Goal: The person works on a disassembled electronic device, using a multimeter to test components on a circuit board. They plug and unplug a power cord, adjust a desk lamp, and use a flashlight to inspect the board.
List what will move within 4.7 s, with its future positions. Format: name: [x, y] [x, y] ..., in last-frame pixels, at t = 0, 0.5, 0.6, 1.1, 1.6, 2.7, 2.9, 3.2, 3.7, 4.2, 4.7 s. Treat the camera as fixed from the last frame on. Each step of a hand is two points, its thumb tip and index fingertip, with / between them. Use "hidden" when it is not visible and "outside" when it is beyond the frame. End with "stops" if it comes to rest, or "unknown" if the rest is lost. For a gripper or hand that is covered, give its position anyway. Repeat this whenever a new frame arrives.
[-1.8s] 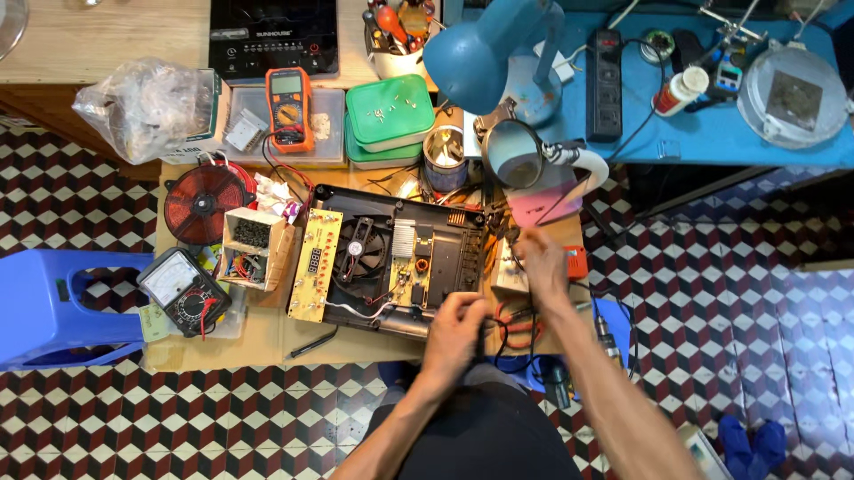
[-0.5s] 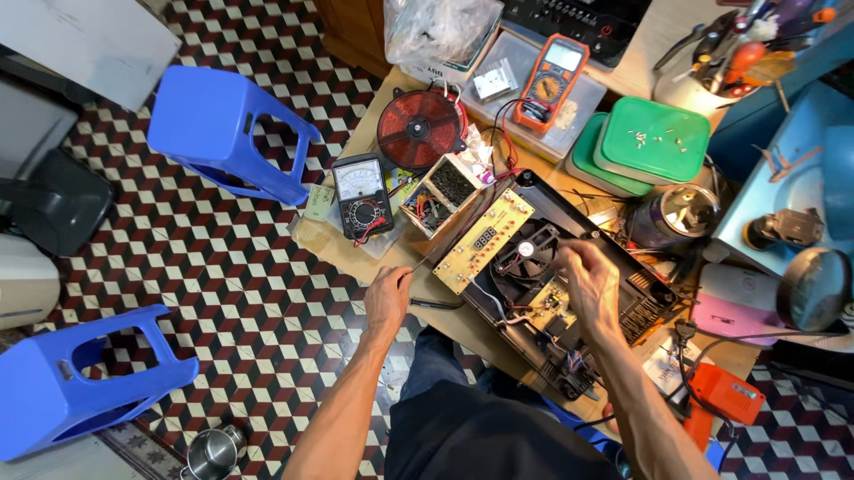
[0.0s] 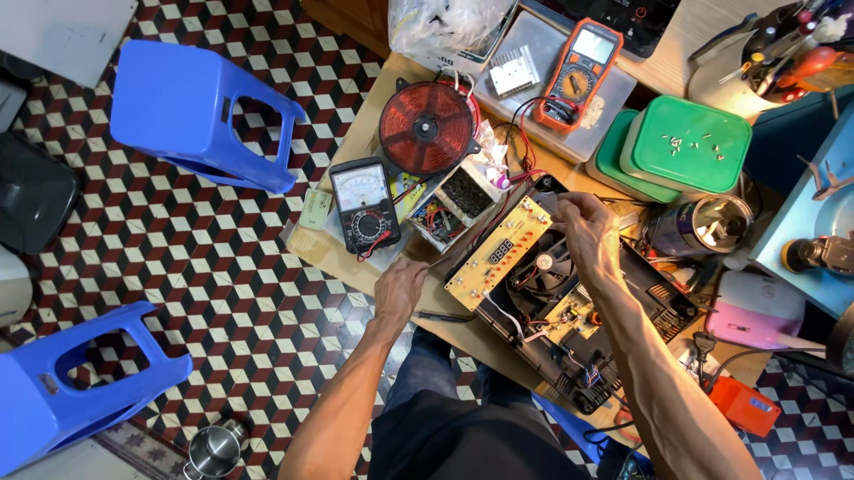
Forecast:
orange digital multimeter: [580, 75] [560, 71] [564, 65] [576, 64] [626, 19] [416, 294] [400, 305] [381, 306] [370, 319] [289, 415] [240, 434]
left hand: [426, 272]/[426, 266] [440, 258]/[436, 250] [440, 256]/[436, 248] [402, 253]/[402, 245] [543, 161]/[525, 123] [385, 294]/[415, 292] [376, 292]/[409, 293] [359, 290]/[388, 286] [346, 303]/[371, 294] [273, 379]/[317, 388] [224, 395]/[258, 393]
right hand: [565, 202]/[560, 198] [537, 119]/[591, 109] [527, 103]/[598, 93] [538, 81]/[583, 83] [585, 62]/[614, 46] [403, 344]/[440, 293] [397, 353]/[429, 308] [468, 340]/[457, 338] [485, 325]/[481, 321] [494, 329]/[488, 324] [488, 324]/[482, 316]

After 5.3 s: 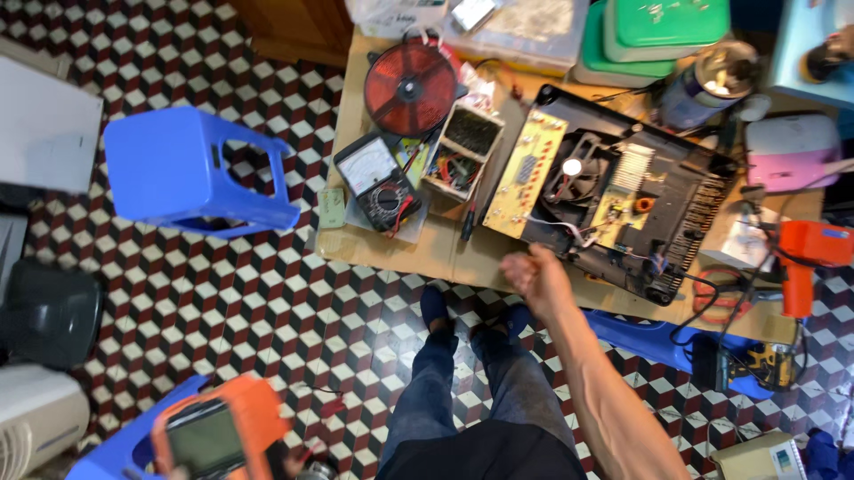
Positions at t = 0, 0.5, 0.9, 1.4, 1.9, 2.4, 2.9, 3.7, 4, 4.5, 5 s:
orange digital multimeter: [220, 437] [227, 267] [494, 250] [707, 401] [659, 327] [578, 284] [511, 107] [621, 80] [663, 151] [488, 212] [327, 261]
red test probe with lead: hidden hidden hidden hidden hidden hidden [630, 328] [708, 366] [687, 346] [657, 315] hidden
left hand: [258, 384]/[283, 374] [390, 266]/[414, 255] [529, 257]/[553, 247] [698, 394]/[693, 375] [503, 368]/[501, 323] [588, 325]/[569, 277] [518, 143]/[511, 127] [625, 102]/[615, 103] [678, 178]/[667, 181] [492, 236]/[484, 218] [343, 275]/[339, 270]
right hand: [538, 244]/[520, 246] [448, 429]/[436, 413] [709, 446]/[679, 438] [795, 385]/[746, 358] [718, 294]/[687, 283] [631, 251]/[614, 237] [654, 337]/[631, 350] outside outside [701, 343]/[673, 340] [443, 198]/[453, 221]

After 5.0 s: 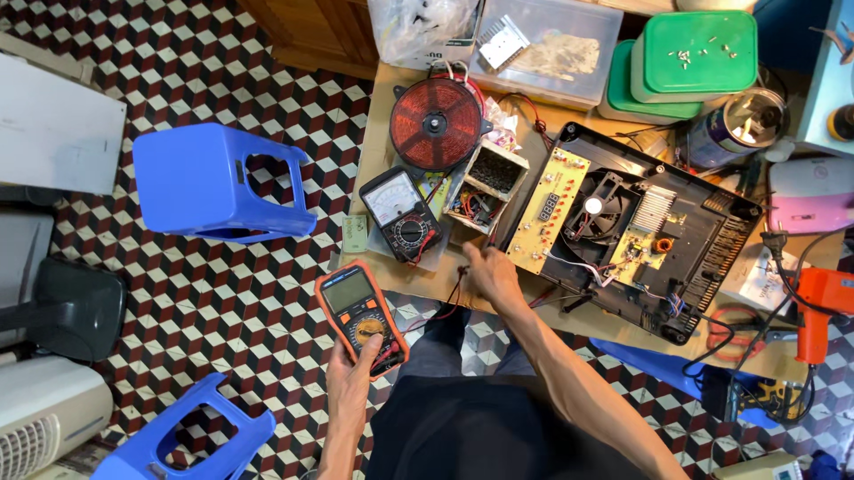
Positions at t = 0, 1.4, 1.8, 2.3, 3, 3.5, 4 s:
orange digital multimeter: [362, 319] [436, 239] [432, 203] [499, 184] [526, 180] [523, 194] [512, 193]
two-compartment parts box: [486, 187] [575, 50] [585, 42] stops
red test probe with lead: hidden hidden hidden [574, 335] [552, 355] [579, 374] [574, 353]
left hand: [378, 337]/[372, 325] [445, 267]/[439, 260] [443, 238]/[436, 230] [497, 212]/[491, 201] [518, 204]/[503, 196] [507, 215]/[491, 194] [504, 203]/[487, 207]
right hand: [471, 245]/[479, 265] [571, 101]/[577, 98] [560, 122]/[551, 128] [582, 386]/[555, 380] [574, 401]/[552, 394] [584, 404]/[559, 398] [588, 391]/[562, 386]

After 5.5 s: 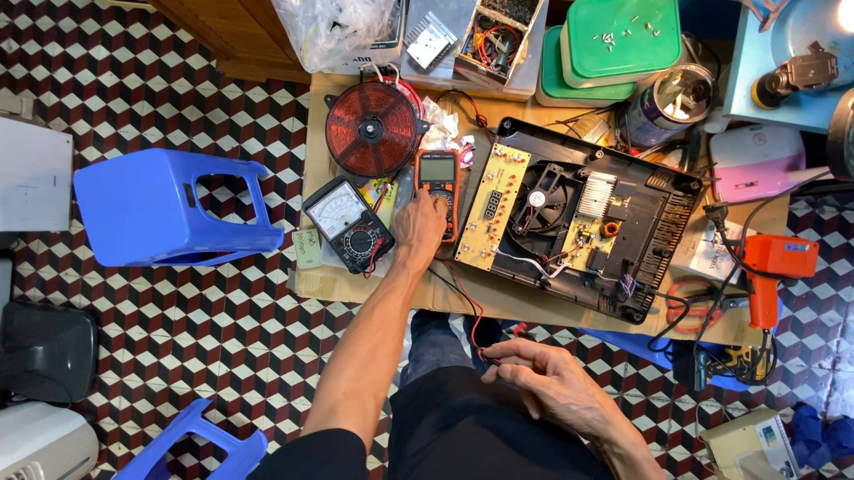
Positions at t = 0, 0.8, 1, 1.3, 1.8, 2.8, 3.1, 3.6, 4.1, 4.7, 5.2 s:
black test probe with lead: hidden hidden hidden hidden hidden hidden outside outside outside [607, 439] [611, 367]
red test probe with lead: [516, 331] [499, 327] [492, 327] hidden hidden [654, 468] [632, 467] outside outside [543, 430] [586, 372]
left hand: [440, 203]/[427, 203] [431, 205]/[441, 210] [416, 223]/[426, 228] [401, 240]/[405, 239] [551, 344]/[539, 365] [521, 464]/[532, 436] outside/[641, 464] outside outside [563, 423]/[566, 406] [610, 370]/[613, 356]
right hand: [504, 364]/[487, 356] [497, 349]/[481, 341] [492, 345]/[478, 338] [486, 343]/[473, 337] [489, 375]/[493, 368] [682, 461]/[659, 442] [622, 479]/outside outside outside [616, 462]/[595, 440] [619, 388]/[606, 354]

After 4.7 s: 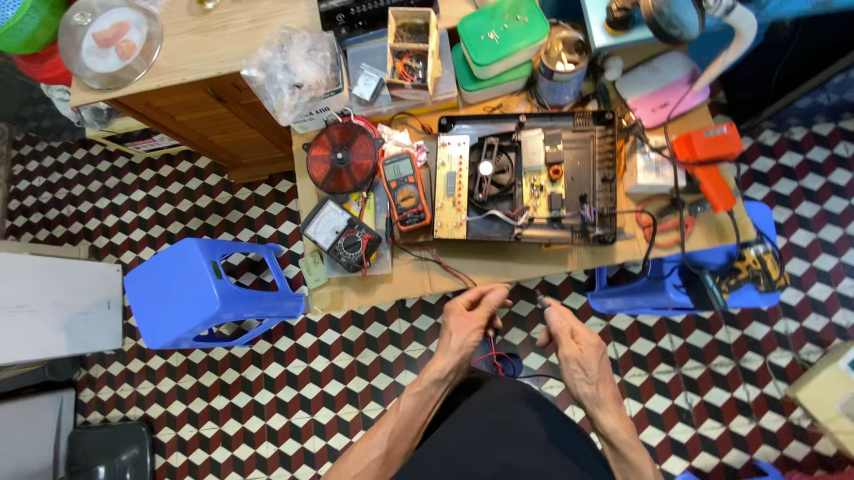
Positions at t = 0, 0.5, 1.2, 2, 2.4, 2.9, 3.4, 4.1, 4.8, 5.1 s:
black test probe with lead: [546, 304] [527, 245] [504, 212] [467, 216] [424, 255] [413, 251] [407, 247] [410, 251] [419, 256] [419, 258]
red test probe with lead: [492, 309] [503, 247] [481, 217] [449, 226] [393, 262] [386, 257] [381, 250] [385, 254] [391, 258] [391, 260]
left hand: [500, 293]/[507, 290] [513, 235]/[522, 233] [487, 200]/[496, 204] [448, 211]/[458, 213] [388, 248]/[398, 250] [378, 241]/[392, 245] [375, 235]/[388, 239] [378, 239]/[391, 242] [387, 244]/[397, 245] [386, 246]/[397, 248]
right hand: [552, 312]/[544, 314] [533, 253]/[524, 240] [508, 217]/[499, 208] [470, 219]/[461, 213] [432, 199]/[434, 195] [424, 208]/[424, 202] [419, 206]/[421, 202] [417, 203]/[419, 202] [425, 214]/[426, 208] [427, 213]/[429, 211]

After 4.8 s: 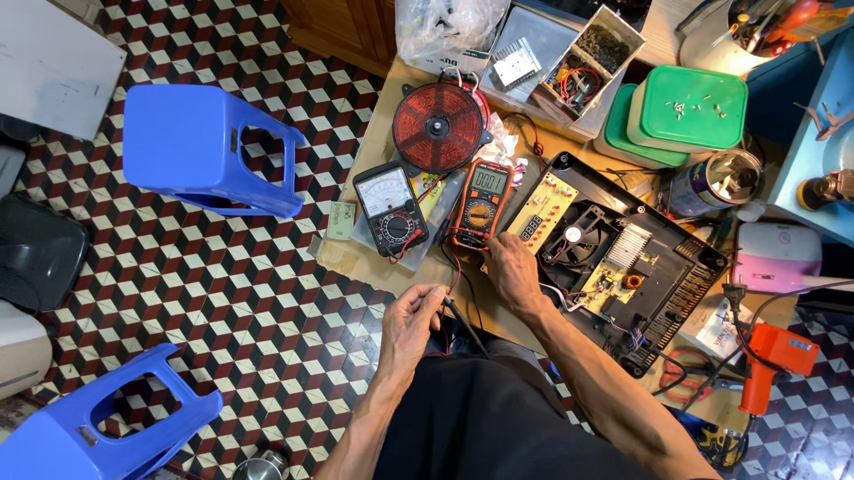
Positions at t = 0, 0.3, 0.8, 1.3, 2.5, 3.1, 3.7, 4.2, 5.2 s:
black test probe with lead: [466, 327] [465, 328] [460, 330] [460, 331] [474, 298] [467, 303] [469, 303] [514, 295] [523, 287]
red test probe with lead: [435, 307] [434, 309] [429, 312] [429, 313] [450, 291] [446, 298] [446, 298] [423, 275] [471, 235]
left hand: [440, 292]/[448, 294] [439, 294]/[446, 296] [435, 295]/[442, 299] [436, 296]/[443, 300] [456, 288]/[457, 277] [452, 290]/[456, 288] [453, 290]/[457, 287] [444, 266]/[442, 264] [489, 239]/[491, 229]
right hand: [484, 252]/[489, 245] [485, 248]/[487, 247] [485, 255]/[485, 251] [486, 261]/[480, 250] [477, 310]/[466, 295] [470, 313]/[463, 294] [469, 312]/[463, 293] [501, 296]/[500, 295] [512, 287]/[507, 283]

